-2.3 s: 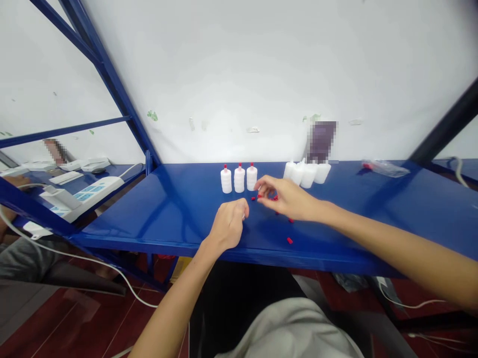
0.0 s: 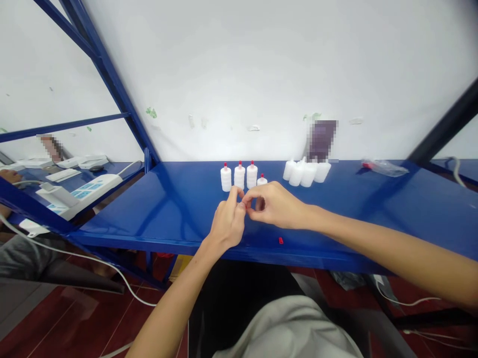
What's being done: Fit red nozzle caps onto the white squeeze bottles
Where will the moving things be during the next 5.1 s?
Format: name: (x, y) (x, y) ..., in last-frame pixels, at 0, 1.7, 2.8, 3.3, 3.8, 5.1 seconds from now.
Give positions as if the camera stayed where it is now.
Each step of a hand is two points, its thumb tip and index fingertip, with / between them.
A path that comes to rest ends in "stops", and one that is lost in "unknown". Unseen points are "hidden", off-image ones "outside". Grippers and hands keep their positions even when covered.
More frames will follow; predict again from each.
white nozzle lid: (243, 207) (262, 177) stops
white nozzle lid: hidden (244, 210) (255, 216) (257, 217) hidden (258, 201)
small red cap: (245, 204) (265, 170) stops
left hand: (243, 202)/(247, 203) (256, 202)/(253, 216) (268, 214)/(256, 226) (269, 214)/(258, 225) (265, 218)/(260, 225) (252, 203)/(252, 193)
right hand: (251, 212)/(245, 214) (278, 235)/(273, 238) unknown

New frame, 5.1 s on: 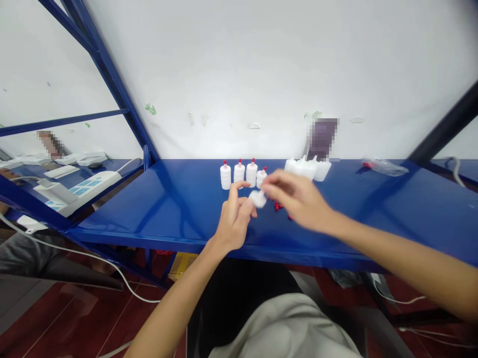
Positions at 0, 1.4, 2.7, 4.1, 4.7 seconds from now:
white nozzle lid: (258, 199) (262, 170) stops
white nozzle lid: hidden (253, 206) (264, 216) (256, 205) (263, 158)
small red cap: hidden hidden (268, 204) (257, 194) (265, 150)
left hand: (251, 201)/(252, 191) (258, 209)/(262, 200) (275, 222)/(266, 224) (267, 204)/(257, 202) (270, 213)/(268, 220)
right hand: (264, 187)/(261, 190) (272, 171)/(268, 169) (272, 216)/(271, 212) (264, 211)/(255, 198) (264, 152)/(265, 154)

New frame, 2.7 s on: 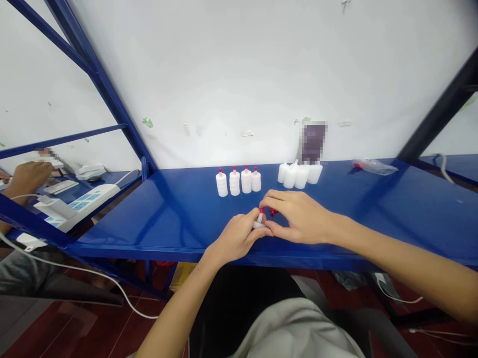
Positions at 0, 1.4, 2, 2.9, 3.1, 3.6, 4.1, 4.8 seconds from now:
white nozzle lid: (259, 222) (250, 212) (256, 165) (255, 169) stops
stack of white nozzle lids: (315, 173) (315, 173) (315, 173) (315, 173) (315, 173) (315, 173) (313, 172) (269, 224)
small red cap: (261, 210) (251, 201) (258, 157) (260, 160) (260, 161) (258, 164) stops
left hand: (270, 227)/(262, 230) (261, 210)/(252, 209) (265, 219)/(264, 226) (267, 222)/(265, 229) (268, 223)/(265, 229) (269, 223)/(265, 229) (269, 222)/(265, 229) (274, 225)/(271, 206)
right hand: (266, 222)/(266, 217) (259, 218)/(250, 205) (258, 159)/(258, 161) (256, 164)/(255, 166) (258, 164)/(258, 167) (307, 141)/(304, 145) (302, 175)/(303, 172) (280, 215)/(281, 215)

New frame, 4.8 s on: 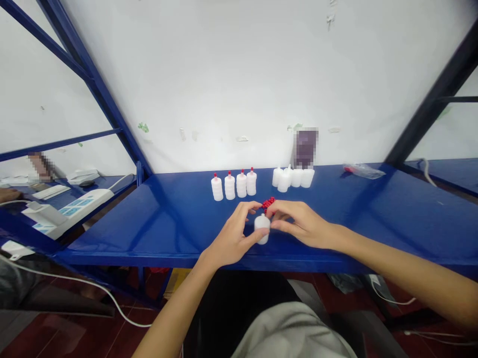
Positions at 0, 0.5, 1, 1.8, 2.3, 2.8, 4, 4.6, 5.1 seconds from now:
stack of white nozzle lids: (262, 229) (243, 220) (250, 233) (246, 229) (225, 220) (219, 215) hidden hidden hidden
white nozzle lid: hidden hidden hidden hidden hidden (233, 197) (246, 175) stops
small red cap: hidden hidden hidden (261, 222) (246, 203) (235, 191) (246, 169) stops
small red cap: hidden hidden hidden hidden hidden (237, 210) (223, 208) (225, 198) (227, 190)
left hand: (268, 230)/(265, 211) (247, 223)/(251, 226) (264, 240)/(259, 239) (257, 226)/(251, 231) (235, 216)/(227, 231) (228, 207)/(226, 226) (225, 211)/(224, 231) (223, 215)/(219, 229) (220, 211)/(226, 219)
right hand: (273, 219)/(274, 219) (270, 215)/(262, 211) (267, 218)/(264, 221) (259, 229)/(253, 223) (236, 222)/(224, 223) (240, 196)/(235, 197) (230, 217)/(222, 214) (225, 222)/(219, 221) (231, 192)/(228, 194)

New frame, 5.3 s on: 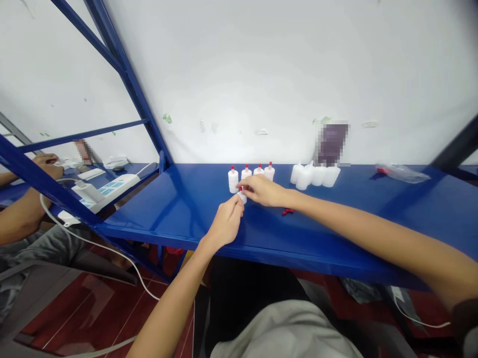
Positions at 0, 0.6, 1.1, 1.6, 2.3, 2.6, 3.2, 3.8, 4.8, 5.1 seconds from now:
white nozzle lid: (241, 198) (231, 189) stops
small red cap: (241, 189) (230, 182) stops
small red cap: hidden hidden hidden hidden hidden hidden (241, 199) hidden (232, 168) (231, 167)
small red cap: hidden hidden hidden hidden hidden hidden hidden hidden (265, 201) (256, 199)
left hand: (242, 204)/(243, 215) (238, 204)/(239, 199) (238, 203)/(239, 198) (253, 211)/(241, 221) (254, 205)/(244, 220) (237, 190)/(245, 210) (241, 192)/(242, 205) (237, 195)/(243, 198) (245, 205)/(251, 212) (244, 198)/(253, 213)
right hand: (245, 192)/(236, 191) (277, 191)/(269, 196) (261, 192)/(249, 193) (276, 199)/(269, 196) (270, 198)/(263, 199) (247, 199)/(240, 201) (243, 204)/(239, 194) (242, 203)/(230, 192) (243, 181)/(237, 181) (271, 203)/(269, 199)

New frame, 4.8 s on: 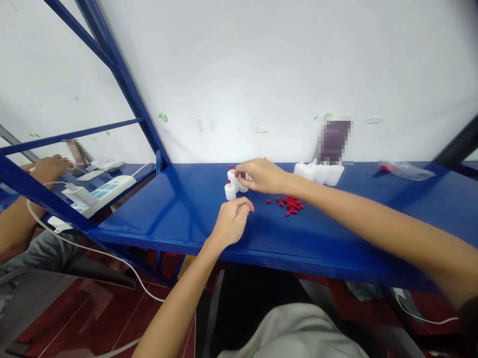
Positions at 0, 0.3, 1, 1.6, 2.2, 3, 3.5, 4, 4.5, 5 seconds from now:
stack of white nozzle lids: hidden hidden (228, 210) (227, 212) (229, 210) hidden hidden (241, 213) hidden hidden
white nozzle lid: hidden hidden hidden hidden (232, 176) (265, 170) stops
small red cap: (268, 202) (259, 200) (228, 195) (231, 179) (234, 166) (266, 160) stops
small red cap: hidden hidden hidden hidden hidden hidden (275, 197) (249, 201) (235, 210) hidden
left hand: (247, 206)/(254, 214) (246, 199)/(255, 215) (224, 193)/(228, 192) (229, 195)/(227, 194) (228, 195)/(228, 197) (241, 202)/(245, 212) (231, 194)/(237, 206) (231, 191)/(243, 201) (230, 189)/(239, 199) (217, 183)/(231, 186)
right hand: (244, 181)/(238, 182) (273, 203)/(272, 200) (229, 198)/(228, 196) (228, 204)/(226, 206) (234, 174)/(231, 174) (261, 179)/(260, 182) (274, 198)/(275, 202) (253, 203)/(246, 203) (241, 213)/(233, 217) (233, 216)/(224, 212)

